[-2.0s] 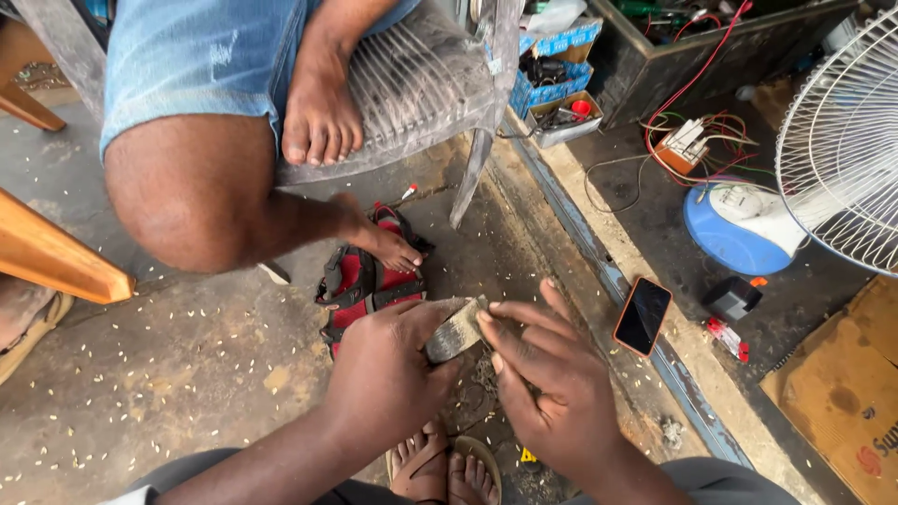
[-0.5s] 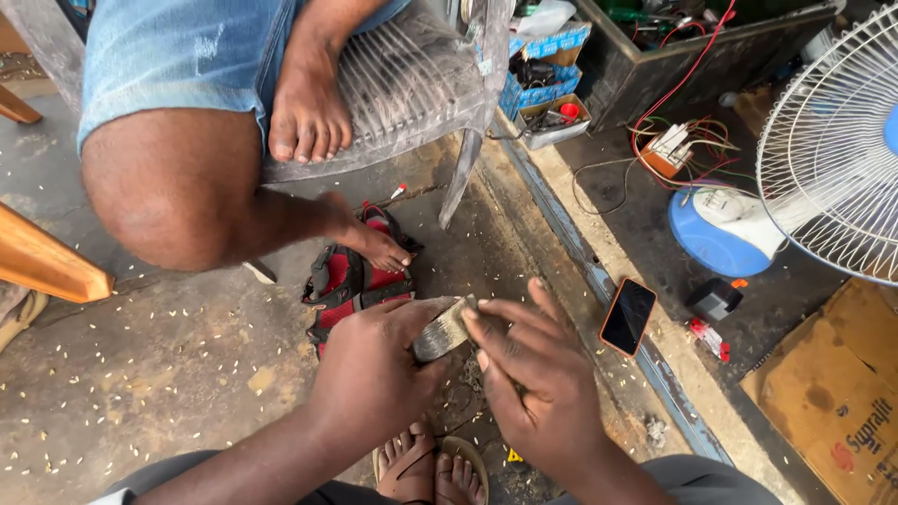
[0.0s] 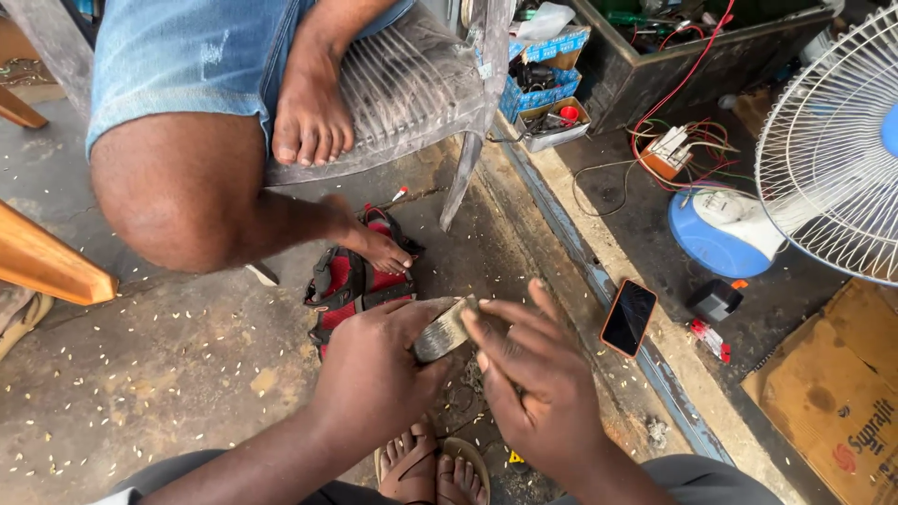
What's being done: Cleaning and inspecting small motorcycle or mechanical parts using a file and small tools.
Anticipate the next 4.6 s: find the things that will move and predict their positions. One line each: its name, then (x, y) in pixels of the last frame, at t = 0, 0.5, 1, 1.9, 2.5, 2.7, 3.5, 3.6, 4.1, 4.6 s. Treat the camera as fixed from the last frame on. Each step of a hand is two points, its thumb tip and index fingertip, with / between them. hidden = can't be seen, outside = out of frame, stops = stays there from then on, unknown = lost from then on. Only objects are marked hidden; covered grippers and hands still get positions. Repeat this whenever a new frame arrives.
metal file with orange handle: (471, 306) (473, 307) (469, 308) (469, 305) (470, 302) (471, 303) (478, 324) (469, 327) stops

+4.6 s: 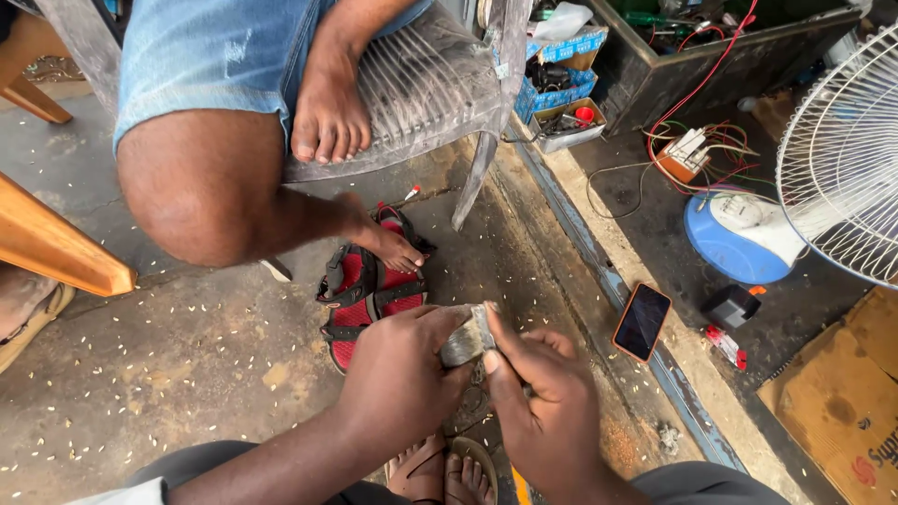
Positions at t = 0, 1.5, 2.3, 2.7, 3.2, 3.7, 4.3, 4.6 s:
metal file with orange handle: (487, 332) (505, 323) (497, 331) (494, 322) (484, 332) (484, 334) (491, 327) (498, 316)

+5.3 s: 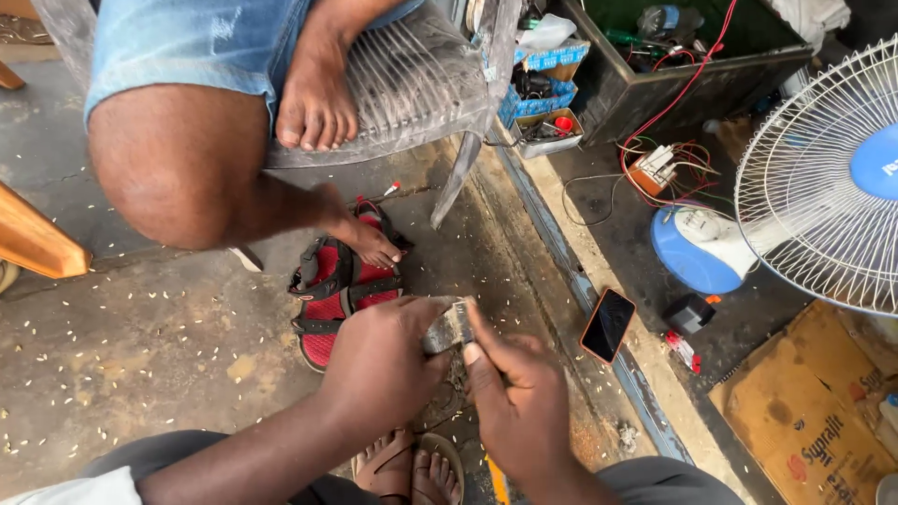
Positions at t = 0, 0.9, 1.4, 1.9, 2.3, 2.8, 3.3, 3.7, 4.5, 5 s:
small flat bristle brush: (443, 331) (453, 331) (447, 327) (453, 339) (443, 318) (449, 314) (459, 334) (449, 328) (452, 329) (454, 323)
metal file with orange handle: (464, 327) (479, 309) (474, 313) (476, 311) (462, 325) (486, 318) (489, 308) (471, 324) (475, 318) (472, 312)
left hand: (442, 359)/(448, 314) (445, 358)/(448, 314) (443, 353)/(449, 303) (445, 358)/(453, 314) (447, 345)/(448, 303) (449, 343)/(453, 296) (447, 362)/(446, 327) (448, 360)/(456, 311) (451, 364)/(451, 323) (459, 358)/(448, 328)
right hand: (475, 353)/(474, 306) (476, 338)/(479, 291) (475, 343)/(475, 294) (480, 340)/(477, 288) (471, 349)/(472, 298) (489, 342)/(488, 293) (490, 340)/(494, 290) (479, 347)/(481, 300) (485, 347)/(486, 300) (485, 355)/(478, 306)

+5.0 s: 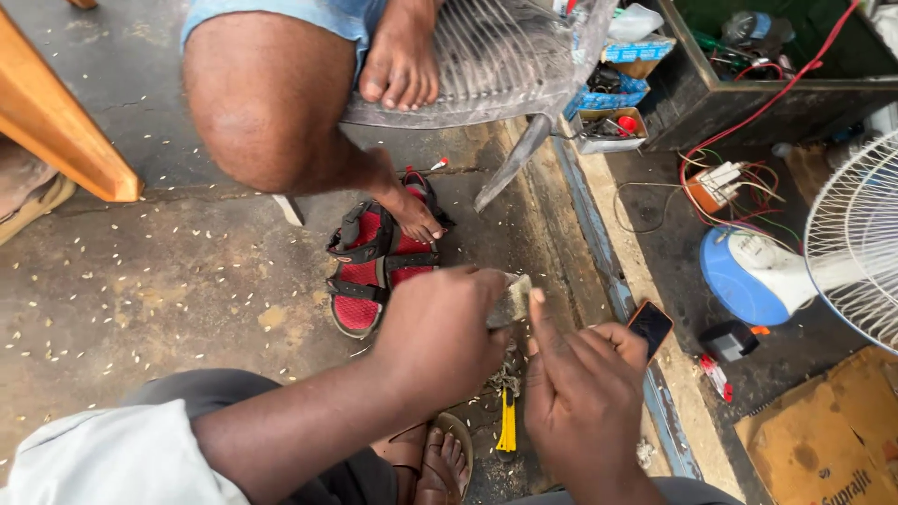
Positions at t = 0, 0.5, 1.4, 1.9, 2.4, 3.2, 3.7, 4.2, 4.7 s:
small flat bristle brush: (507, 304) (515, 303) (515, 305) (504, 313) (500, 315) (490, 305) stops
metal file with orange handle: (529, 296) (534, 307) (537, 300) (532, 290) (527, 289) (522, 304) (521, 303) (516, 311) (517, 304)
left hand: (506, 340)/(499, 309) (505, 345)/(488, 322) (500, 336)/(493, 319) (492, 339)/(491, 315) (490, 340)/(502, 304) (480, 340)/(482, 302) (490, 345)/(490, 305) (490, 345)/(487, 312) (487, 347)/(489, 304)
right hand: (534, 342)/(537, 291) (541, 334)/(539, 288) (539, 331)/(544, 286) (532, 323)/(536, 277) (526, 321)/(532, 275) (520, 330)/(524, 283) (521, 325)/(527, 281) (520, 337)/(525, 287) (519, 329)/(520, 291)

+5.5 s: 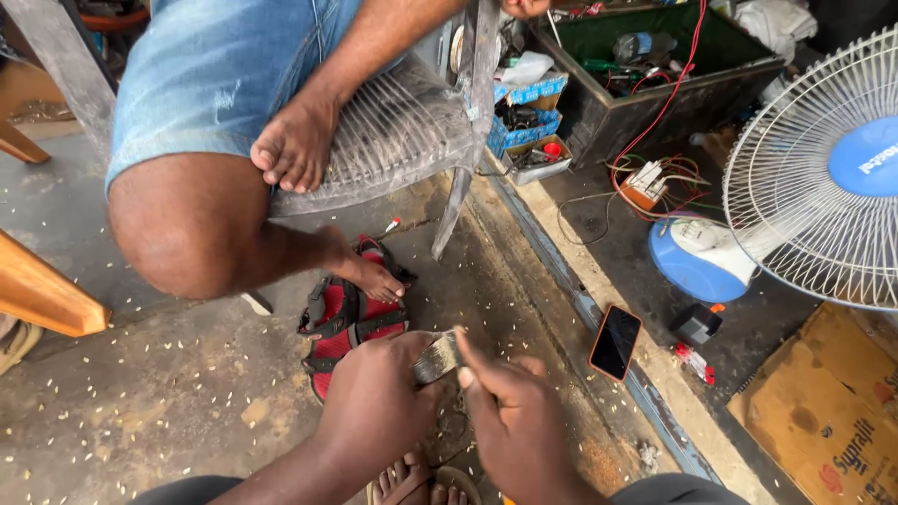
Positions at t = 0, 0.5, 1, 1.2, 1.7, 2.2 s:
metal file with orange handle: (457, 351) (447, 347) (448, 347) (467, 345) (472, 341) (471, 330)
left hand: (440, 391)/(429, 358) (430, 388)/(431, 355) (434, 391)/(428, 358) (436, 386)/(435, 351) (441, 388)/(444, 346) (441, 385)/(444, 345)

